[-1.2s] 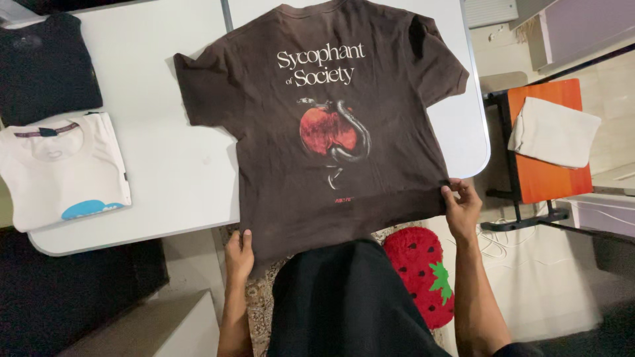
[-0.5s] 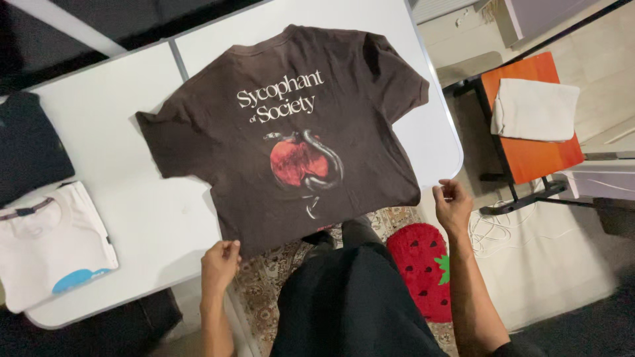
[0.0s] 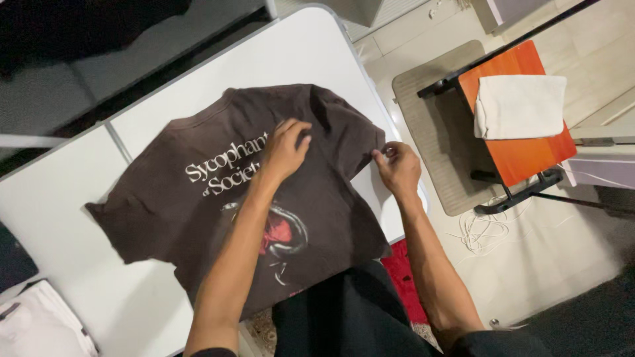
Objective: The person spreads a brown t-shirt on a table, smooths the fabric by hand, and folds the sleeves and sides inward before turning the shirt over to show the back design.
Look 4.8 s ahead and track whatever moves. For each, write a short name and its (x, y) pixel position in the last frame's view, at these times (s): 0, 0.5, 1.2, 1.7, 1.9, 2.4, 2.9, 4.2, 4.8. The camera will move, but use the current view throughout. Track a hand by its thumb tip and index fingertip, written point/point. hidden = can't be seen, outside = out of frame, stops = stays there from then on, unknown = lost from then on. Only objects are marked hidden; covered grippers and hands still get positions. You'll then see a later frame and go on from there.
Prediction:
brown printed t-shirt: (253, 203) (243, 186) (243, 185) (244, 183) (243, 183) (240, 177) (243, 179) (246, 185) (240, 182)
left hand: (308, 138)/(308, 127) (356, 114)/(356, 111) (352, 128)/(351, 122) (379, 82)/(373, 81) (385, 75)/(381, 72) (339, 81)/(336, 69) (296, 106)/(289, 79) (239, 170)/(221, 149) (121, 221)/(98, 215)
right hand: (376, 151)/(390, 145) (364, 146)/(375, 145) (369, 148)/(377, 145) (374, 148)/(382, 145) (376, 150)/(386, 145) (373, 134)/(386, 126) (302, 115)/(302, 86) (297, 120)/(296, 93) (292, 115)/(293, 90)

